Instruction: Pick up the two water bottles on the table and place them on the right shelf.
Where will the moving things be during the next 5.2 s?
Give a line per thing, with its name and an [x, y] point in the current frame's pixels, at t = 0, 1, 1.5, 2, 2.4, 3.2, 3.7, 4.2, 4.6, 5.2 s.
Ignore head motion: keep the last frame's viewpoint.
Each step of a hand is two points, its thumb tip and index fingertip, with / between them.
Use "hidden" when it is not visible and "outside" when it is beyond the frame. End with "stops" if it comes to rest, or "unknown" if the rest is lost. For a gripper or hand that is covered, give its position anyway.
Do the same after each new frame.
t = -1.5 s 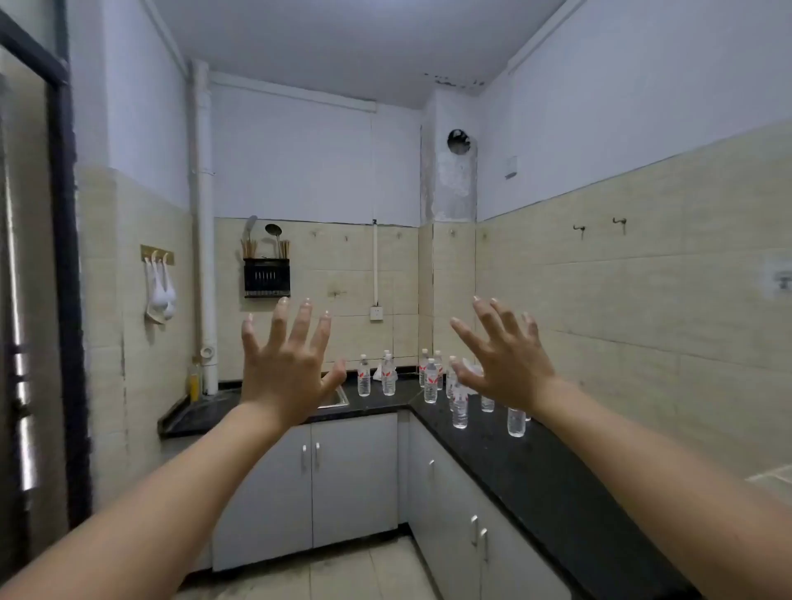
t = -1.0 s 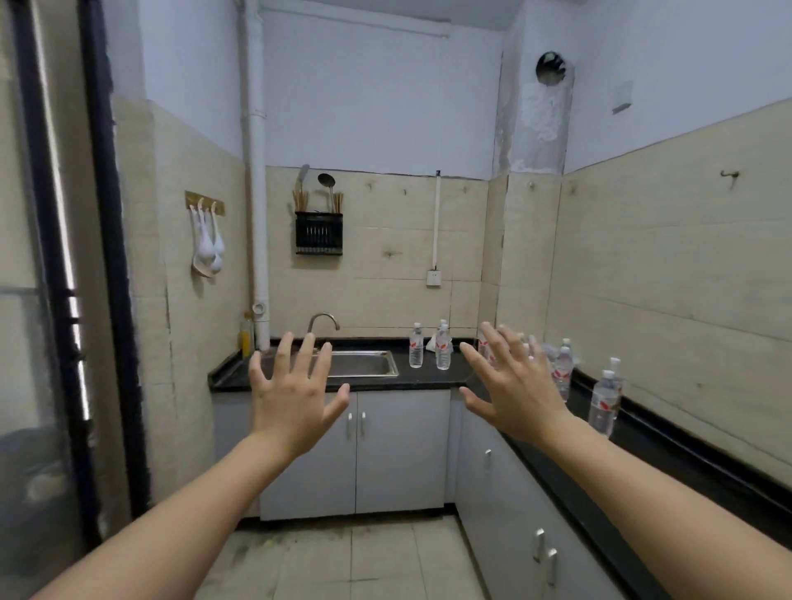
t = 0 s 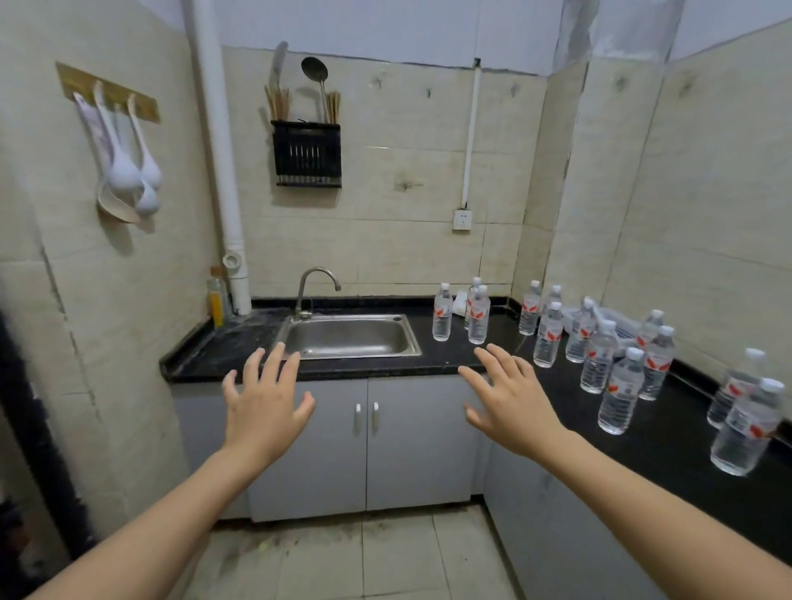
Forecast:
clear water bottle with red label: [442, 313] [442, 313] [442, 313] [442, 313] [442, 313] [447, 312] [448, 313] [450, 320] [496, 331] [595, 420]
clear water bottle with red label: [478, 315] [478, 315] [478, 315] [478, 315] [478, 315] [479, 312] [481, 311] [492, 333] [515, 357] [581, 490]
left hand: [302, 397]/[289, 359] [362, 359]/[359, 346] [438, 354]/[433, 344] [429, 342]/[422, 337] [445, 319]/[426, 306] [454, 319]/[444, 309] [456, 320]/[445, 309] [460, 323]/[452, 315] [499, 336]/[502, 327] [593, 431]/[614, 418]
right hand: [474, 424]/[473, 381] [428, 392]/[438, 376] [484, 372]/[494, 363] [463, 351]/[471, 345] [470, 327]/[484, 318] [467, 314]/[485, 302] [470, 317]/[485, 299] [480, 333]/[501, 322] [504, 358]/[533, 343] [562, 479]/[625, 480]

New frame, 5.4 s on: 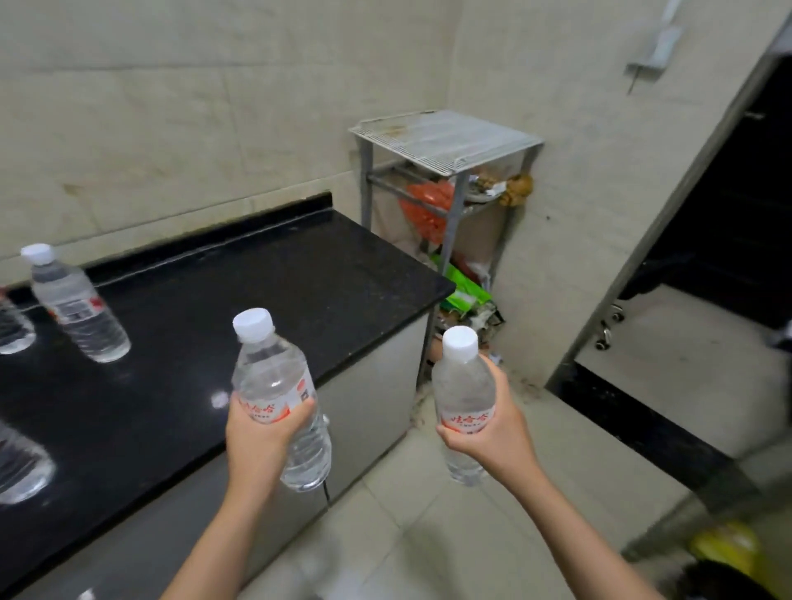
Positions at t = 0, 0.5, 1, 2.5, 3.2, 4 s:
clear water bottle with red label: [280, 398] [414, 265] [537, 235] [450, 72] [449, 62] [453, 64]
clear water bottle with red label: [465, 406] [517, 286] [621, 255] [485, 83] [458, 75] [458, 76]
left hand: [314, 403]/[280, 375] [433, 275]/[410, 254] [550, 248]/[533, 228] [450, 84]/[431, 74] [445, 71]/[426, 65] [452, 72]/[435, 68]
right hand: [435, 433]/[468, 352] [491, 302]/[521, 255] [596, 265]/[628, 224] [473, 92]/[485, 66] [449, 84]/[451, 71] [450, 84]/[449, 69]

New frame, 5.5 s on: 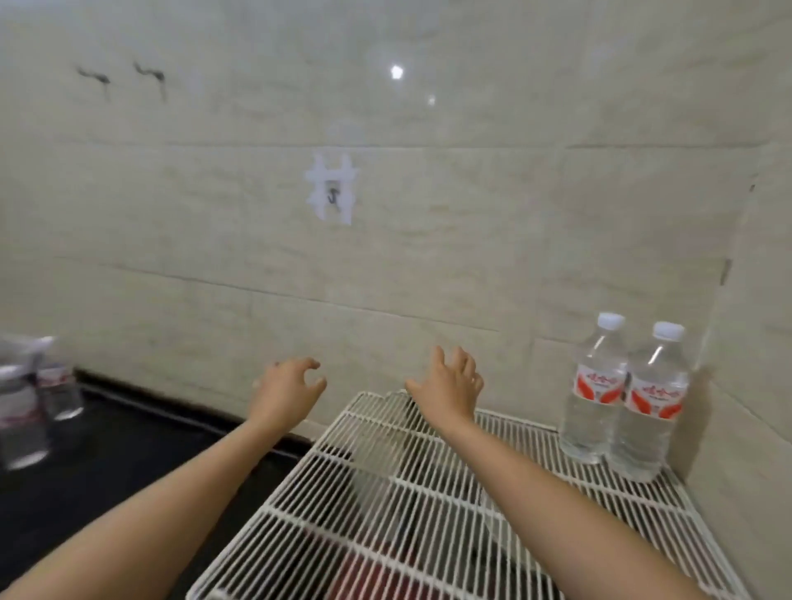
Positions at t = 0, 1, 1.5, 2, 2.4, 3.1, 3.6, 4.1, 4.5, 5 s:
right hand: [409, 377]/[435, 345] outside outside unknown

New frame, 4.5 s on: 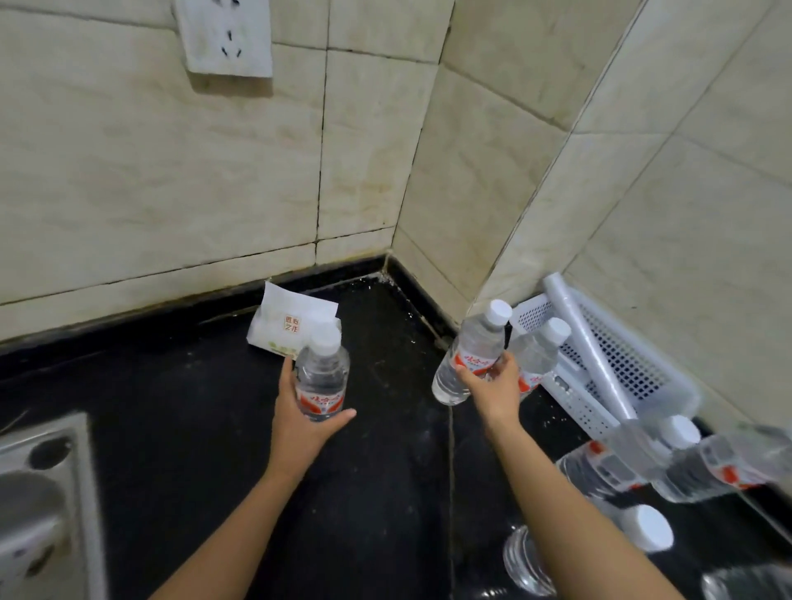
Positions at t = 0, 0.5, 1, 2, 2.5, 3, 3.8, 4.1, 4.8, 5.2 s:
clear water bottle with red label: [322, 381] [322, 383] [329, 433] hidden hidden hidden hidden hidden hidden hidden
clear water bottle with red label: [470, 355] [469, 364] [462, 474] hidden hidden hidden hidden hidden hidden hidden
left hand: [354, 416]/[296, 352] [347, 402]/[308, 358] [357, 455]/[319, 403] unknown
right hand: [455, 367]/[486, 348] [446, 364]/[481, 342] [434, 488]/[477, 447] unknown

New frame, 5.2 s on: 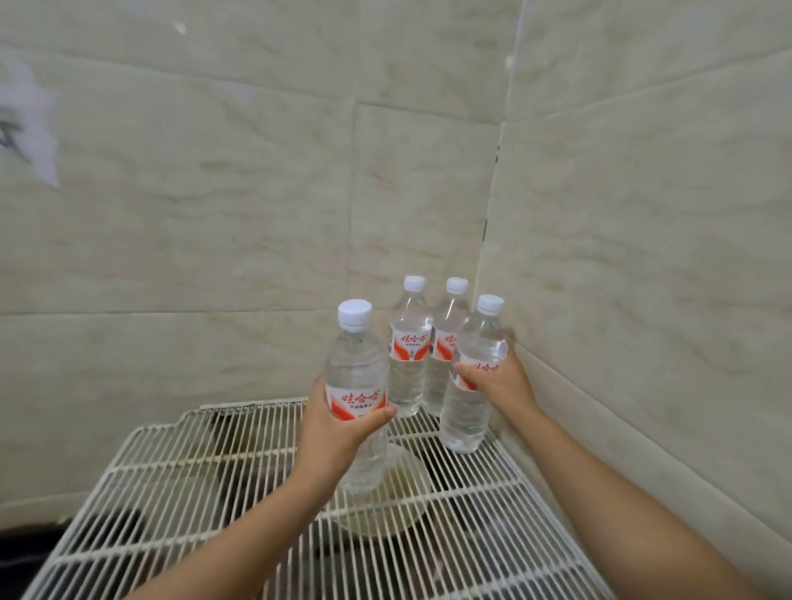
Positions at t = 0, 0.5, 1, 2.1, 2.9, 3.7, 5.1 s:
clear water bottle with red label: [358, 396] [430, 366] [439, 370] hidden hidden hidden hidden
left hand: [398, 410]/[359, 370] [453, 377]/[417, 353] [447, 418]/[419, 366] unknown
right hand: [448, 368]/[471, 336] [445, 427]/[471, 392] [440, 423]/[479, 383] outside unknown

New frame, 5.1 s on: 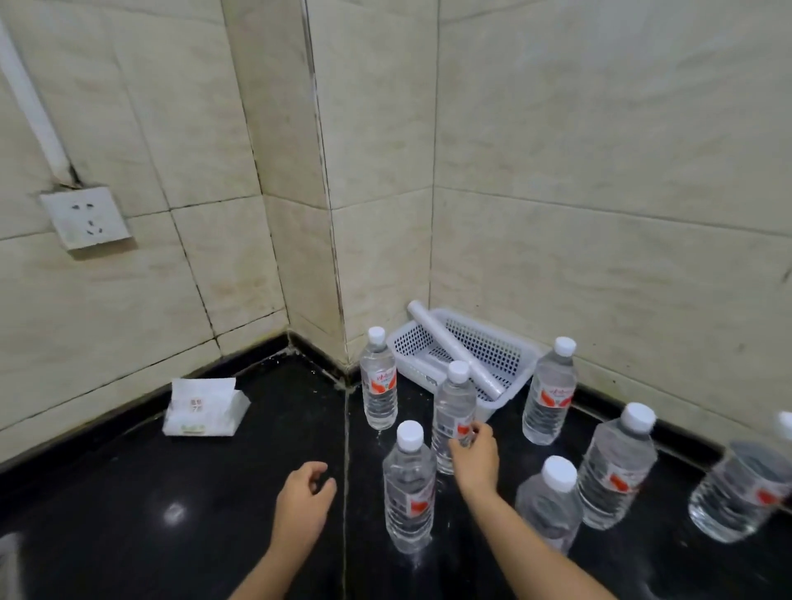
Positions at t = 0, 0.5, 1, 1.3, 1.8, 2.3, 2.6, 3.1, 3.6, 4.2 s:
clear water bottle with red label: [379, 380] [379, 380] [379, 382] [380, 372] [428, 307] hidden hidden hidden hidden hidden
clear water bottle with red label: [453, 417] [454, 415] [449, 411] [469, 380] [622, 353] hidden hidden hidden hidden hidden
left hand: [329, 483]/[326, 469] [387, 416]/[356, 385] [389, 396]/[376, 375] [388, 382]/[377, 366] [433, 321]/[429, 295] unknown
right hand: [450, 438]/[464, 427] [432, 439]/[464, 412] [428, 417]/[461, 407] [444, 386]/[483, 368] [561, 350]/[645, 335] unknown

